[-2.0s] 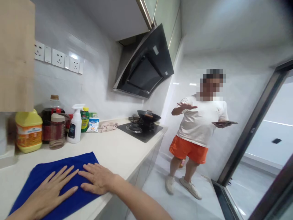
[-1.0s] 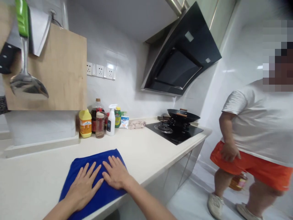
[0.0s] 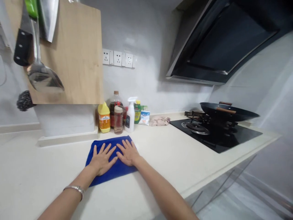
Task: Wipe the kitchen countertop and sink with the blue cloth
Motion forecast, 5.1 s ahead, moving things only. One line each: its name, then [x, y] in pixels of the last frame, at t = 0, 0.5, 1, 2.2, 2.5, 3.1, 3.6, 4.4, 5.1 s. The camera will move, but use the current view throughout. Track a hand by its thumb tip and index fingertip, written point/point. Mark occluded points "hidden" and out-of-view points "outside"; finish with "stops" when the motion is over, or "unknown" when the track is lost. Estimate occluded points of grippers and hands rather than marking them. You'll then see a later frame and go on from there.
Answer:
blue cloth: [112, 159] [118, 166] [113, 188] [84, 165] [100, 167] [105, 195] [77, 210] [77, 170] [101, 183]
left hand: [117, 158]/[115, 148] [123, 167]/[120, 155] [109, 186]/[108, 170] [74, 165]/[77, 155] [93, 164]/[95, 155] [98, 194]/[101, 175] [68, 207]/[77, 185] [69, 168]/[73, 158] [91, 185]/[94, 171]
right hand: [116, 153]/[117, 145] [123, 161]/[123, 151] [120, 178]/[125, 162] [88, 158]/[92, 149] [107, 159]/[110, 150] [113, 185]/[119, 167] [85, 199]/[95, 176] [82, 164]/[90, 152] [106, 178]/[111, 162]

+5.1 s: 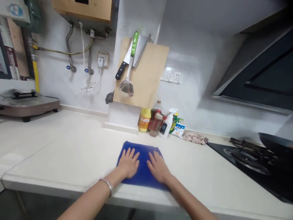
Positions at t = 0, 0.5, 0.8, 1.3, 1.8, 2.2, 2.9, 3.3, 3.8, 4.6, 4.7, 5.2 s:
blue cloth: [143, 164] [134, 178] [123, 165] [121, 152] [138, 152] [147, 163] [127, 173] [116, 158] [127, 152] [155, 179] [150, 180] [135, 165]
left hand: [139, 161]/[139, 153] [130, 173]/[131, 163] [120, 162]/[122, 153] unknown
right hand: [147, 162]/[150, 153] [140, 174]/[144, 162] [129, 163]/[134, 154] [125, 149]/[129, 142] [143, 149]/[145, 143] [151, 160]/[154, 153] [132, 169]/[137, 158] [121, 154]/[125, 146] [132, 149]/[135, 142] [160, 175]/[163, 165] [156, 178]/[160, 166] [140, 161]/[144, 152]

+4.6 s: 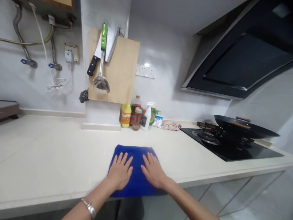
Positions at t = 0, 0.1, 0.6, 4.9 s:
blue cloth: [136, 170] [132, 172] [117, 162] [149, 150]
left hand: [131, 168]/[132, 157] [128, 171]/[128, 160] [112, 158]/[113, 150] [113, 148]/[113, 149]
right hand: [141, 166]/[143, 155] [137, 169]/[141, 158] [121, 157]/[125, 147] [139, 152]/[141, 141]

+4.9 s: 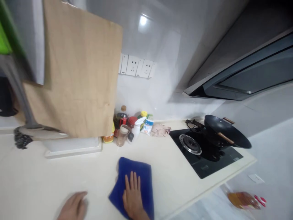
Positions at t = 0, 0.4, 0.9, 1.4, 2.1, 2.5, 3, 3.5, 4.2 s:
blue cloth: [133, 188] [129, 193] [107, 219] [113, 198] [94, 203] [121, 203] [27, 218] [20, 170] outside
left hand: [89, 202]/[91, 196] [106, 207]/[108, 203] outside [98, 195]/[101, 186] [7, 188]/[18, 180] outside outside outside outside
right hand: [122, 190]/[125, 175] [145, 210]/[148, 201] outside [136, 202]/[140, 198] [94, 197]/[95, 185] [115, 206]/[118, 190] outside/[17, 209] [12, 174]/[15, 162] outside

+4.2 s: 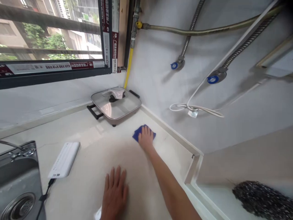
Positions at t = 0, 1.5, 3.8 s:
blue cloth: [144, 134] outside [106, 157]
left hand: [124, 185]/[125, 170] [122, 197]/[116, 179] [110, 205]/[115, 192]
right hand: [141, 134]/[144, 127] outside [99, 161]/[99, 147]

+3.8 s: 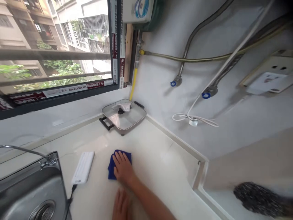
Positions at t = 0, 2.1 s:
blue cloth: [119, 164] [150, 174]
right hand: [113, 169]/[113, 156] [143, 173]/[146, 161]

